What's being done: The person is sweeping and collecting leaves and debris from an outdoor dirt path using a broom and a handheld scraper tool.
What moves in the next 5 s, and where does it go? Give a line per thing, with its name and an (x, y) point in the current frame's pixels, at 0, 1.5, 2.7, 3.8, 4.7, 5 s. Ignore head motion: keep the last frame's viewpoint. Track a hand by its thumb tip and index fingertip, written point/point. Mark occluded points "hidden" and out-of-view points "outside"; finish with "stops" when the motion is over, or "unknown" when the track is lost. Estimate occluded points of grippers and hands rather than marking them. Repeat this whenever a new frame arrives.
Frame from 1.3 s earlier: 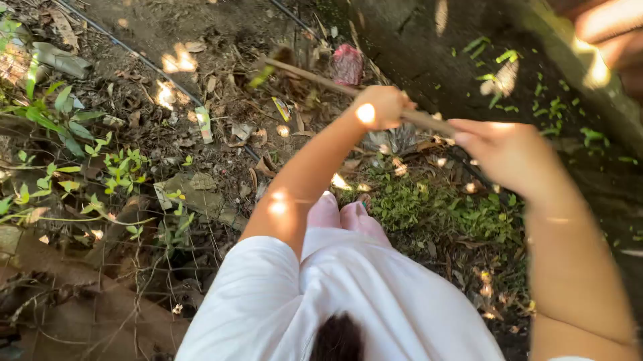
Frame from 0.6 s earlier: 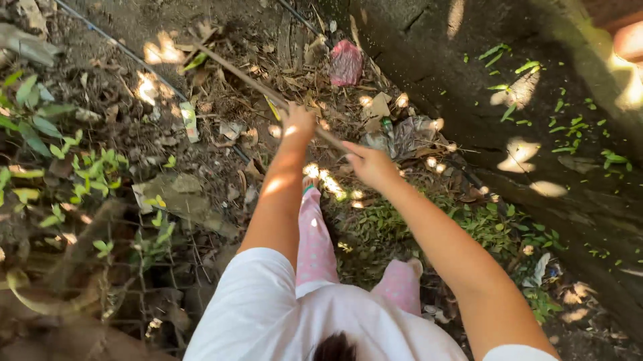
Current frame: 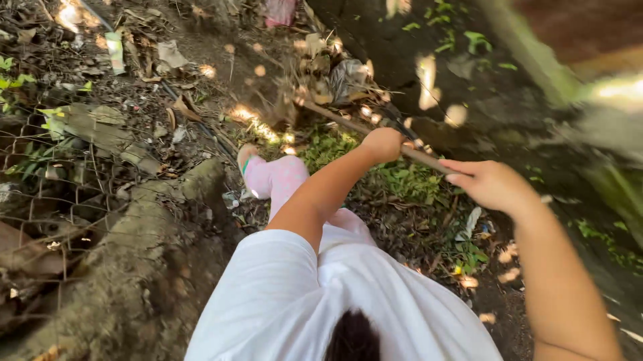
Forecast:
rake with long wooden handle: (362, 130) (370, 116) (301, 54) (417, 134) outside (199, 2)
red plastic bag: (280, 12) (280, 12) (280, 12) (386, 94) stops
pile of dry leaves and debris: (311, 75) (303, 87) (322, 70) (354, 110) (277, 56) (277, 56)
left hand: (399, 151)/(394, 151) (397, 153)/(400, 144) (321, 85)/(323, 82) (452, 174)/(442, 165) (198, 31)/(195, 4) (235, 52)/(235, 27)
right hand: (450, 179)/(444, 162) (442, 189)/(442, 177) (349, 112)/(349, 104) (523, 238)/(522, 221) (213, 8)/outside (270, 43)/(267, 32)

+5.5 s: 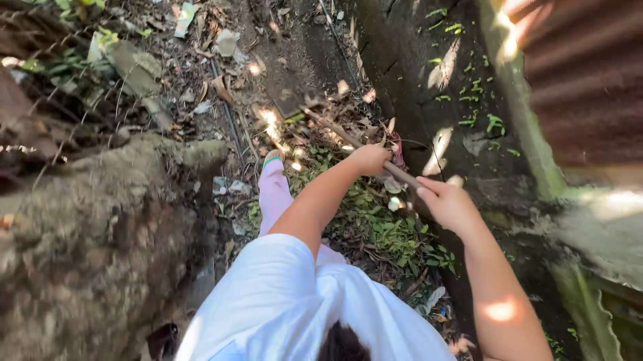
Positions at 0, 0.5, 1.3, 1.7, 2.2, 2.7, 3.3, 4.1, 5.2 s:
rake with long wooden handle: (360, 147) (318, 86) (249, 50) (316, 135) (363, 179) (333, 150) (385, 180) outside outside
pile of dry leaves and debris: (347, 125) (346, 131) (346, 131) (333, 130) (344, 134) (348, 138) (348, 149) (299, 56) hidden
left hand: (383, 171)/(385, 165) (343, 127)/(348, 121) (250, 93)/(242, 70) (317, 154)/(315, 128) (367, 184)/(364, 180) (346, 179)/(343, 161) (374, 182)/(375, 175) (312, 21)/outside outside
right hand: (421, 191)/(420, 179) (390, 151)/(389, 138) (307, 95)/(305, 88) (380, 181)/(378, 170) (424, 218)/(419, 209) (369, 209)/(368, 195) (415, 209)/(414, 202) outside outside

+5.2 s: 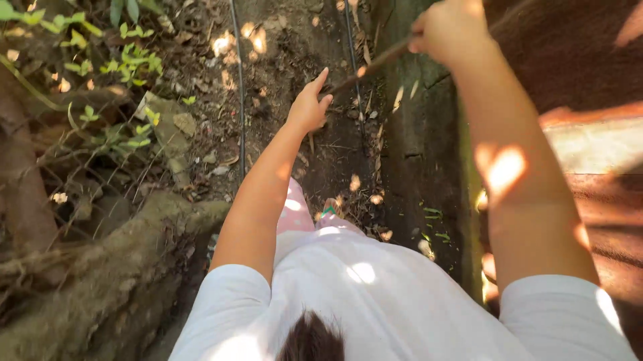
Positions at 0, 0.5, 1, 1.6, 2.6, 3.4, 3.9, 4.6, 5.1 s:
rake with long wooden handle: (377, 63) (426, 49) (427, 64) hidden hidden hidden hidden hidden hidden
left hand: (330, 97)/(326, 67) (314, 58)/(314, 30) (280, 4)/outside outside outside outside outside outside outside
right hand: (412, 48)/(419, 33) (427, 55)/(432, 49) (354, 7)/(358, 5) outside outside outside outside outside outside

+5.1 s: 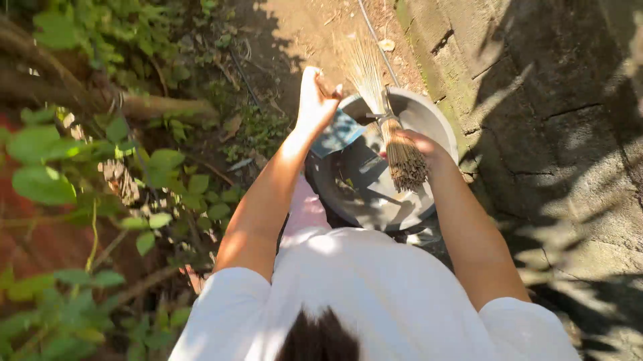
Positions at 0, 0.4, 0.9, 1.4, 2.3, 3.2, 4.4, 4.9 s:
bundled stick broom: (385, 120) (409, 108) (478, 115) (419, 145) (469, 257) (453, 275) outside outside
blue dustpan with wooden handle: (334, 130) (348, 89) (420, 111) (420, 103) (443, 187) (465, 212) outside outside
left hand: (339, 87)/(321, 74) (374, 44)/(371, 25) (455, 24)/(466, 5) (473, 38)/(488, 19) (498, 163)/(510, 153) (557, 209)/(571, 203) outside outside
right hand: (392, 135)/(384, 142) (427, 120)/(410, 111) (464, 140)/(466, 123) (419, 160)/(417, 144) (505, 245)/(497, 240) (442, 265)/(435, 259) outside outside

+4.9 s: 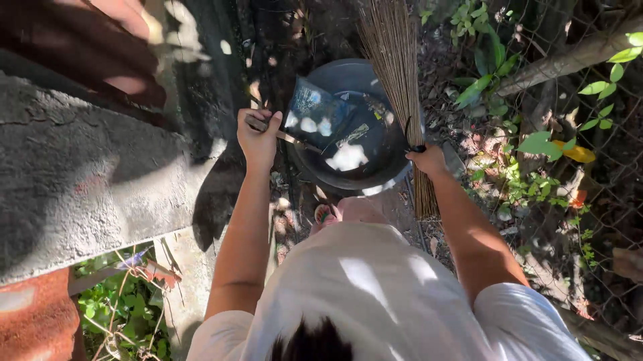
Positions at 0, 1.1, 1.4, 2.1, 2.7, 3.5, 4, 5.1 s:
bundled stick broom: (404, 105) outside outside outside outside outside outside outside
blue dustpan with wooden handle: (316, 116) outside outside outside outside outside outside outside
left hand: (279, 113)/(262, 118) outside outside outside outside outside outside outside
right hand: (407, 156)/(419, 149) (401, 39)/(416, 31) (396, 30)/(406, 24) outside outside outside outside outside

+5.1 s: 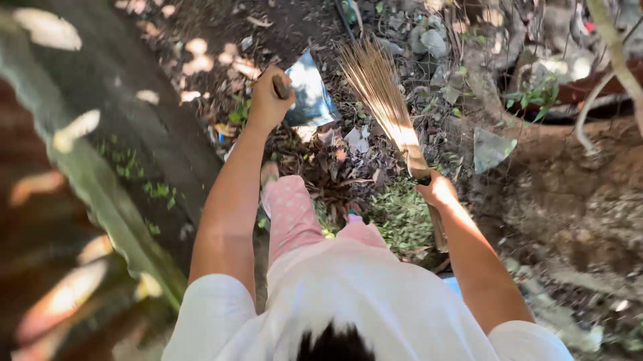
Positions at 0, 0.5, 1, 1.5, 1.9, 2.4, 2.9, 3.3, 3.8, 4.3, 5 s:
bundled stick broom: (400, 138) (392, 171) (311, 147) (367, 175) (371, 145) (369, 148) (362, 152) (360, 138) (305, 115) (319, 150) (393, 297)
blue dustpan with wooden handle: (304, 93) (292, 54) (300, 42) (298, 45) (295, 39) (296, 35) (291, 32) (289, 30) (286, 37) (322, 51) (483, 249)
pile of dry leaves and debris: (332, 160) (332, 160) (318, 45) outside outside outside outside outside outside (359, 45) outside
left hand: (294, 91)/(285, 85) (292, 74)/(292, 73) (287, 71)/(291, 64) (292, 65)/(295, 55) (287, 55)/(290, 46) (281, 53)/(285, 45) (279, 48)/(283, 42) (280, 47)/(285, 40) (295, 54)/(293, 47) (333, 65)/(330, 61) (499, 260)/(492, 242)
right hand: (415, 187)/(425, 172) (375, 191)/(380, 197) (302, 145)/(298, 149) (365, 170)/(354, 180) (363, 149)/(353, 153) (359, 155)/(349, 160) (354, 157)/(345, 163) (353, 141)/(345, 148) (298, 111)/(295, 117) (318, 151)/(310, 155) (384, 305)/(369, 300)

